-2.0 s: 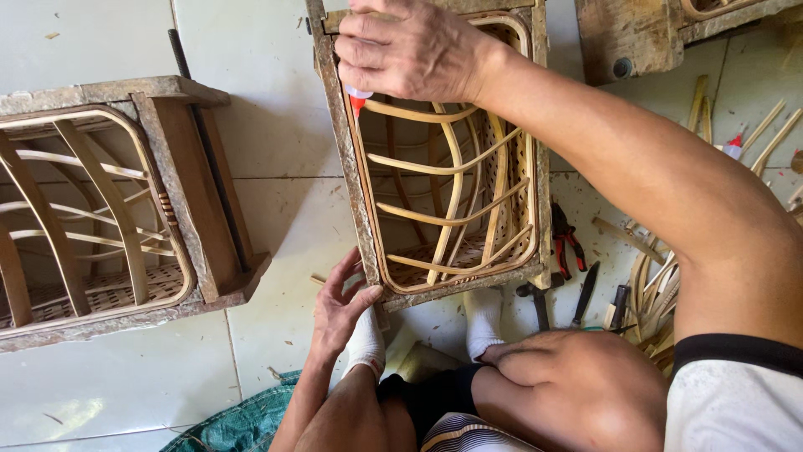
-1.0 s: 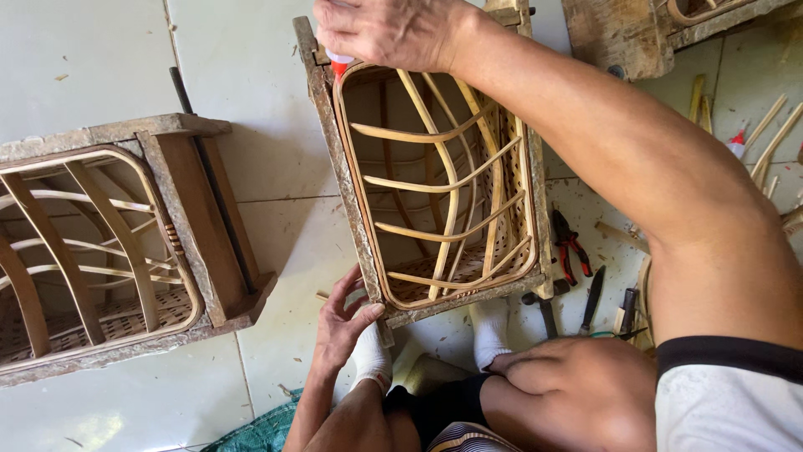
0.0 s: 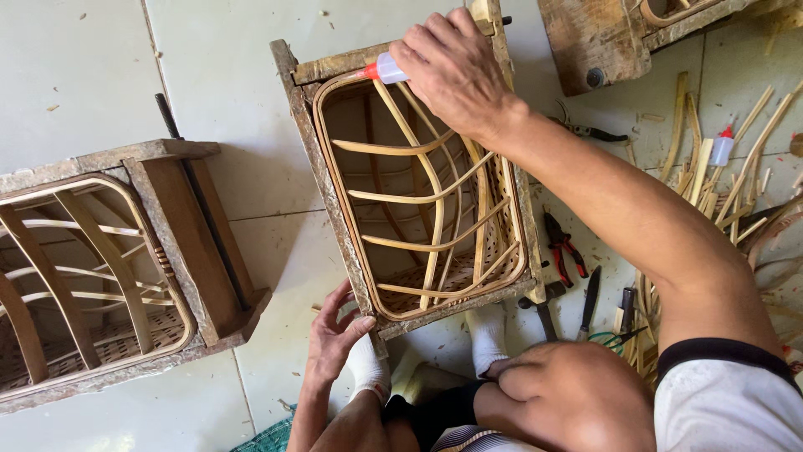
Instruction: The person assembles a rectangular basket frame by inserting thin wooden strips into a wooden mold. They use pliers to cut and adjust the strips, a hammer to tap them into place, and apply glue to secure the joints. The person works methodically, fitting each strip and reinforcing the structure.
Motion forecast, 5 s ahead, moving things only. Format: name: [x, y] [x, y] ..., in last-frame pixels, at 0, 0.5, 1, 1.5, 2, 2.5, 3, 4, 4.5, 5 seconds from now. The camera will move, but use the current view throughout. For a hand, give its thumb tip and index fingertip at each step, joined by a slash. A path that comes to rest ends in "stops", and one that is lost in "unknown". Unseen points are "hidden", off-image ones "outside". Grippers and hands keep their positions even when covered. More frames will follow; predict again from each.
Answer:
small glue bottle with red nozzle: [390, 68] [402, 64] [431, 62] [468, 54] [469, 52] [516, 137] [499, 133] [522, 231] [528, 275] [550, 307]
wooden mold with basket frame: [414, 185] [415, 184] [410, 186] [406, 188] [399, 188] [398, 183] [401, 182] [401, 173] [393, 171] [386, 174]
left hand: [373, 322]/[352, 278] [372, 323]/[351, 279] [371, 324]/[350, 281] [362, 322]/[344, 285] [355, 318]/[337, 283] [338, 269]/[317, 238] [344, 267]/[321, 237] [346, 261]/[322, 231] [345, 259]/[317, 232] [357, 305]/[343, 279]
right hand: [408, 64]/[408, 45] [421, 51]/[424, 40] [446, 50]/[450, 39] [487, 43]/[486, 31] [493, 42]/[491, 32] [519, 142]/[506, 145] [506, 134]/[500, 148] [529, 233]/[522, 240] [530, 278]/[529, 283] [542, 317]/[555, 300]

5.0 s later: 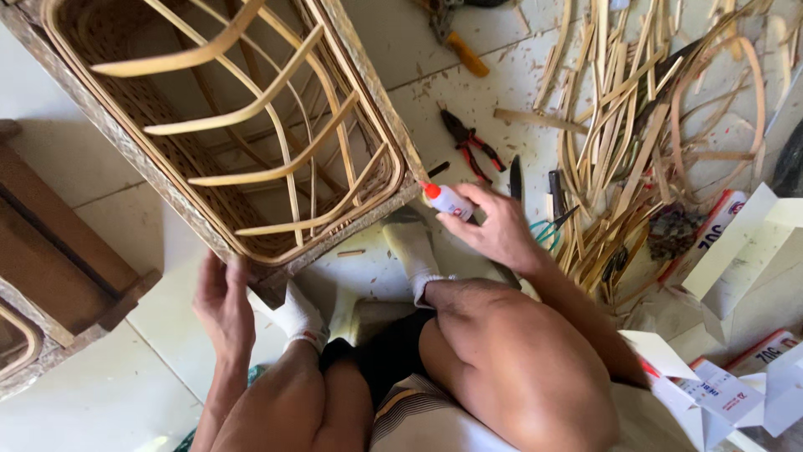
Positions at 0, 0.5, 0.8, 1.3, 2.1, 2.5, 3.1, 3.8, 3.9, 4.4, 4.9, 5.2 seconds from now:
small glue bottle with red nozzle: [448, 201] [431, 177] [428, 177] [414, 184] [375, 204] [353, 215] [336, 223] [223, 184] [215, 190] [192, 167] [160, 148] [159, 143]
wooden mold with basket frame: [226, 98] [242, 104] [242, 106] [235, 105] [240, 110] [240, 101] [237, 98] [225, 83] [221, 84] stops
left hand: [242, 255]/[222, 232] [272, 274]/[230, 240] [273, 274]/[229, 241] [277, 271]/[230, 239] [287, 267]/[234, 235] [290, 260]/[237, 228] [292, 255]/[239, 223] [260, 242]/[234, 213] [260, 242]/[235, 215] [260, 242]/[237, 214] stops
right hand: [442, 214]/[452, 192] [444, 183]/[435, 158] [443, 176]/[432, 159] [433, 183]/[419, 166] [392, 201]/[378, 186] [369, 211]/[353, 196] [359, 228]/[339, 209] [220, 161]/[202, 158] [214, 168]/[193, 166] [174, 137]/[161, 135] [146, 117]/[134, 111] [144, 110]/[139, 108]

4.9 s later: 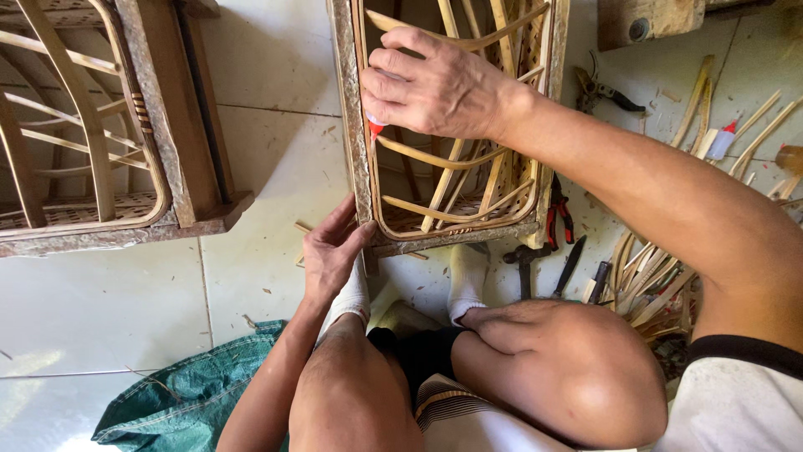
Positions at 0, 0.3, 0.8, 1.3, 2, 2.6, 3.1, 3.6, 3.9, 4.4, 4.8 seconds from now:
small glue bottle with red nozzle: [375, 123] [372, 118] [382, 24] [364, 25] [363, 40] outside outside [612, 206] [603, 197] [605, 191] [605, 191]
wooden mold with basket frame: [452, 94] [451, 95] [449, 94] [445, 93] [444, 93] [449, 93] [464, 95] [487, 95] [487, 95] [432, 71] [423, 68]
left hand: [370, 228]/[356, 193] [370, 228]/[355, 193] [371, 232]/[356, 196] [371, 237]/[356, 202] [371, 237]/[355, 201] [366, 242]/[355, 205] [373, 274]/[369, 239] [341, 245]/[341, 221] [310, 212]/[277, 181] [376, 212]/[377, 224] [381, 205]/[385, 218]
right hand: [380, 96]/[377, 88] [381, 89]/[380, 87] outside outside [372, 11]/[374, 14] outside [524, 21]/outside [572, 195]/[587, 183] [564, 183]/[589, 171] [521, 236]/[559, 215] [536, 230]/[547, 225]

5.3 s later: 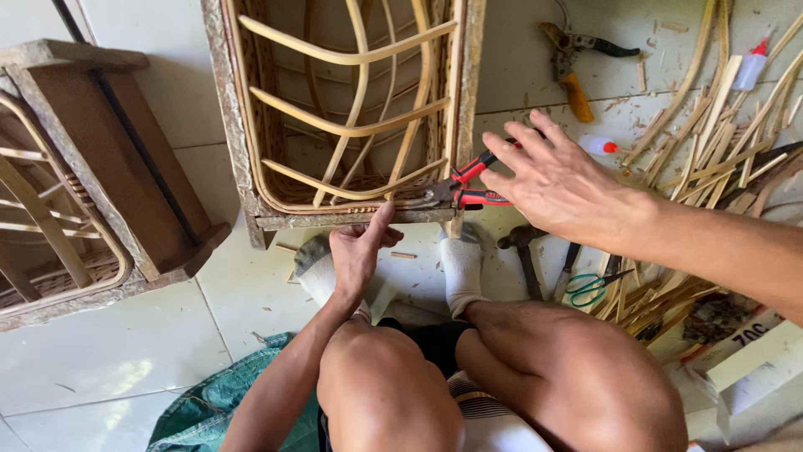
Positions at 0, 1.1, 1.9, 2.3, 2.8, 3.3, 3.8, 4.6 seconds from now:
red and black pliers: [467, 183] [460, 187] [446, 186] [460, 187] [449, 183] [448, 195] [453, 206] [538, 194]
left hand: [388, 208]/[394, 230] [395, 203]/[400, 211] [405, 209]/[407, 226] [406, 234]/[404, 233] [349, 231]/[372, 204] [355, 233]/[372, 203] [388, 230]/[389, 208] [388, 222]/[389, 190]
right hand: [524, 193]/[484, 169] [514, 181]/[502, 164] [504, 186]/[508, 167] [519, 185]/[509, 176] [508, 182]/[504, 175] [506, 197]/[519, 181] [491, 208]/[509, 195] [524, 211]/[538, 220]

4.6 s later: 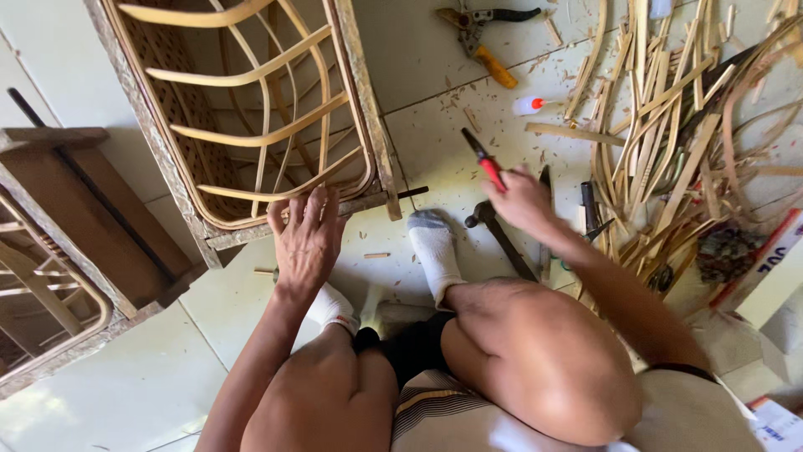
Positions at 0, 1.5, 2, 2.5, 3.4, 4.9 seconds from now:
small glue bottle with red nozzle: [529, 105] [405, 189] [381, 185] [370, 181] [331, 190] [373, 144]
red and black pliers: [486, 162] [394, 107] stops
wooden mold with basket frame: [245, 69] [253, 82] [256, 79] [256, 75] [267, 72] [246, 81]
left hand: [341, 220]/[331, 188] [340, 220]/[348, 239] [347, 215]/[354, 238] [344, 217]/[351, 242] [336, 217]/[343, 229] [358, 216]/[370, 237]
right hand: [481, 182]/[499, 189] [418, 206]/[412, 174] [407, 193]/[387, 167] [398, 189]/[376, 164] [360, 196]/[340, 174] [387, 129]/[370, 125]

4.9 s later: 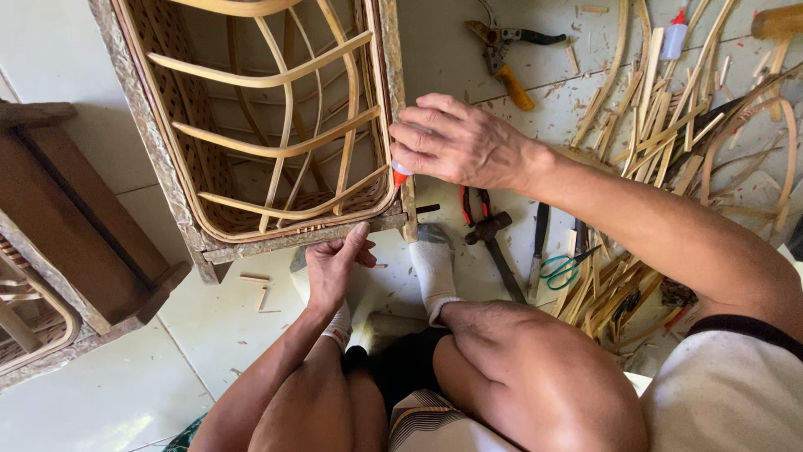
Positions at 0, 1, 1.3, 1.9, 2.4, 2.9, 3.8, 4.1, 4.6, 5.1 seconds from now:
small glue bottle with red nozzle: [401, 168] [441, 156] [409, 188] [411, 191] [404, 101] [403, 96] [405, 20] outside outside outside
wooden mold with basket frame: [261, 78] [263, 70] [254, 70] [255, 71] [253, 74] [264, 81] [266, 76] [272, 81] [280, 79] [283, 77]
left hand: [363, 229]/[371, 250] [362, 230]/[371, 250] [361, 235]/[369, 251] [363, 234]/[371, 246] [365, 234]/[372, 251] [373, 253]/[379, 259] [235, 218]/[173, 186] [240, 220]/[176, 184] [245, 219]/[181, 181] [248, 215]/[180, 177]
right hand: [413, 150]/[396, 145] [437, 188]/[443, 167] [407, 201]/[412, 198] [411, 201]/[414, 203] [402, 110]/[410, 117] [401, 95]/[402, 96] [395, 39]/[400, 31] outside outside outside

